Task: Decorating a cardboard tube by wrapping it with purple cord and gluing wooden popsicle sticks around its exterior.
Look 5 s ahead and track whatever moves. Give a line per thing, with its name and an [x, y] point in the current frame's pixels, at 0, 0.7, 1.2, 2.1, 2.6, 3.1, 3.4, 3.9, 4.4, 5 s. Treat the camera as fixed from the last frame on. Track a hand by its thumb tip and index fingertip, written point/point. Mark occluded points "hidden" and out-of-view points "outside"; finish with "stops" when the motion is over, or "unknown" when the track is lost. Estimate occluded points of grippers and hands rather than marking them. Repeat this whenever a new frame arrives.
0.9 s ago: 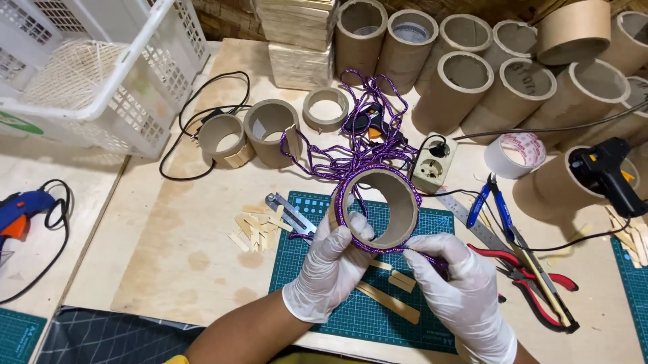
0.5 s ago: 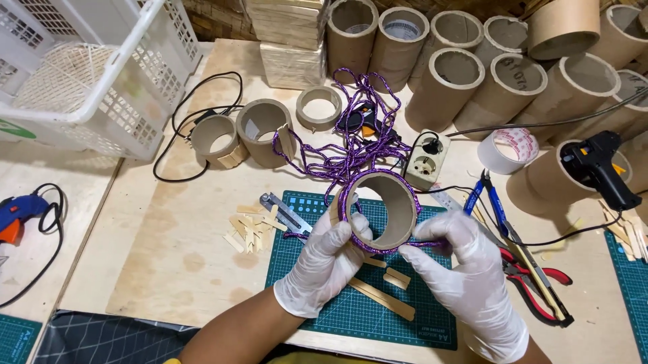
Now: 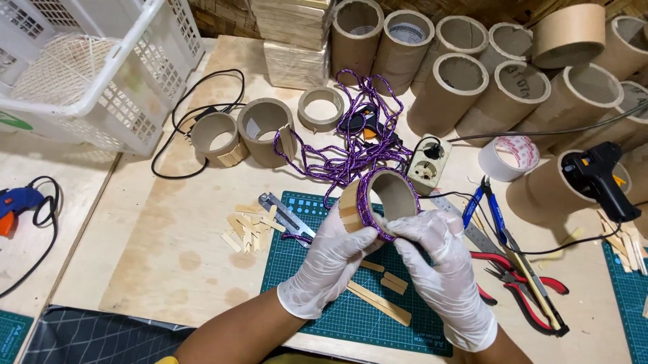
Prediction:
short length of purple cord: [367, 214] [369, 209] [380, 209] [368, 209] stops
left hand: [376, 229]/[368, 188] [379, 229]/[367, 192] [388, 236]/[384, 190] [369, 226]/[363, 188] [377, 234]/[362, 189] [379, 233]/[363, 190] [379, 234]/[362, 190] [377, 231]/[362, 190] [373, 229]/[367, 194] [364, 224]/[365, 190]

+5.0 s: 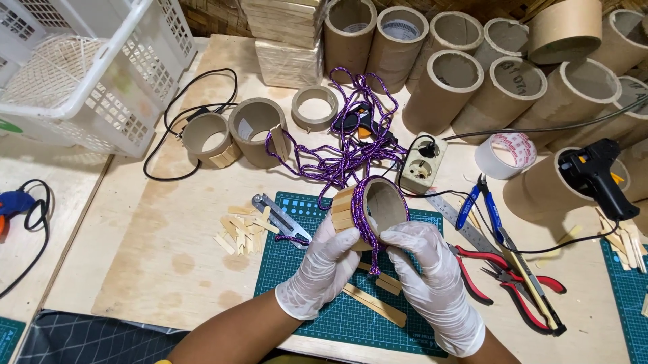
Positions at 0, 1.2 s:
black hot glue gun: [597, 176] [562, 174]
left hand: [356, 229]/[359, 194] [348, 224]/[348, 186]
right hand: [392, 248]/[385, 234] [557, 198]/[554, 168]

